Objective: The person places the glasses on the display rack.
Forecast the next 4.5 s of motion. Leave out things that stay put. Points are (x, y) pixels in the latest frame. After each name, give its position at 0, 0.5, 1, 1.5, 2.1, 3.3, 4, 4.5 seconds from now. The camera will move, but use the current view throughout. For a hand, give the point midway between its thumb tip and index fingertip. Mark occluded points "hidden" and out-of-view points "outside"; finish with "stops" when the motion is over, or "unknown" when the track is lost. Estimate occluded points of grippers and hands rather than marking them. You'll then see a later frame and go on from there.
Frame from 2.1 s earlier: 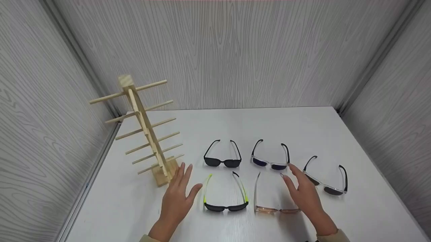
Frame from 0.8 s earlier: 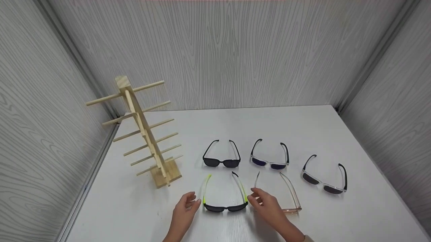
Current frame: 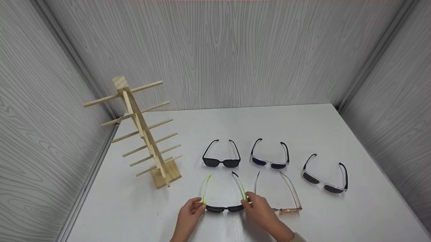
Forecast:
sunglasses with neon yellow arms: (226, 208) (225, 207) (221, 206) (217, 204) (211, 202) (190, 198) (175, 193) (170, 187)
left hand: (202, 198) (202, 198) (198, 198) (193, 196) (186, 197) (166, 197) (150, 192) (145, 186)
right hand: (239, 194) (239, 193) (236, 190) (231, 187) (225, 181) (203, 175) (187, 171) (181, 166)

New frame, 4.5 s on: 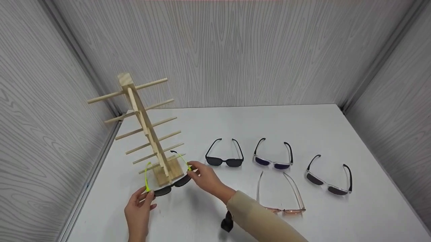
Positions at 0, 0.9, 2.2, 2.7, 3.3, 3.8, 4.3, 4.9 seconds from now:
left hand: (148, 184) (144, 178) (142, 183) (150, 190) (164, 193) (175, 192) (188, 188) (207, 183)
right hand: (184, 165) (181, 162) (188, 163) (198, 169) (209, 171) (221, 169) (236, 167) (259, 167)

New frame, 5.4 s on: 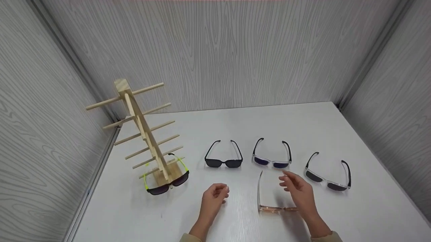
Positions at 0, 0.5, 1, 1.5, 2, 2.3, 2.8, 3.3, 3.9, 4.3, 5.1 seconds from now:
translucent pink glasses: (282, 209) (282, 209) (282, 209) (282, 209) (283, 209) (283, 208) (283, 208) (282, 206) (277, 201) (272, 200) (258, 196)
left hand: (224, 182) (242, 188) (253, 192) (259, 196) (259, 198) (259, 198) (260, 197) (258, 195) (253, 191) (247, 190) (233, 187)
right hand: (280, 171) (303, 177) (315, 187) (309, 199) (304, 200) (302, 201) (303, 199) (300, 195) (295, 189) (290, 188) (275, 181)

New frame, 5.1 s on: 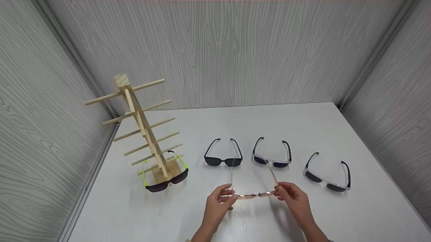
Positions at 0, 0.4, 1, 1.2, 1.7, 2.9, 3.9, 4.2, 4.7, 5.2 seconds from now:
translucent pink glasses: (257, 195) (251, 193) (239, 190) (235, 189) (225, 189) (203, 188) (185, 184) (180, 182) (173, 179) (169, 178)
left hand: (232, 185) (226, 184) (213, 183) (209, 183) (198, 184) (175, 186) (155, 186) (150, 182) (144, 179) (142, 176)
right hand: (274, 181) (268, 178) (256, 174) (252, 172) (241, 171) (220, 168) (202, 163) (195, 161) (190, 159) (187, 157)

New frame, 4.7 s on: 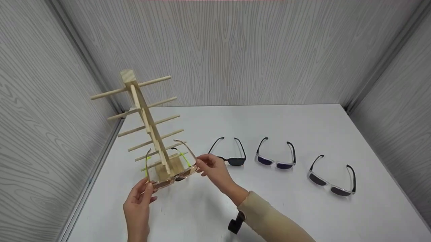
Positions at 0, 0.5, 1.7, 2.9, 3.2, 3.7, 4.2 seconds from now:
translucent pink glasses: (176, 177) (172, 175) (169, 172) stops
left hand: (147, 175) (145, 173) (141, 170) (138, 170) (137, 174) (146, 180) (154, 185)
right hand: (193, 157) (191, 155) (187, 155) (186, 154) (191, 158) (202, 165) (211, 171)

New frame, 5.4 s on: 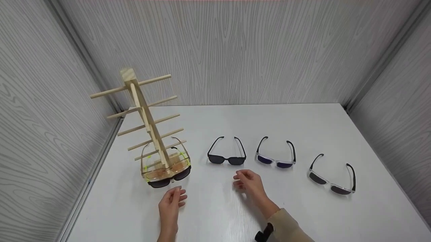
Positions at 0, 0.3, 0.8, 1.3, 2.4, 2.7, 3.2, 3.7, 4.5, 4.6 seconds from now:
left hand: (177, 182) (184, 181) (194, 177) (202, 171) (201, 156) (202, 155) (205, 152) (209, 150) stops
right hand: (234, 169) (240, 168) (247, 167) (249, 163) (248, 157) (247, 156) (245, 155) (242, 155) stops

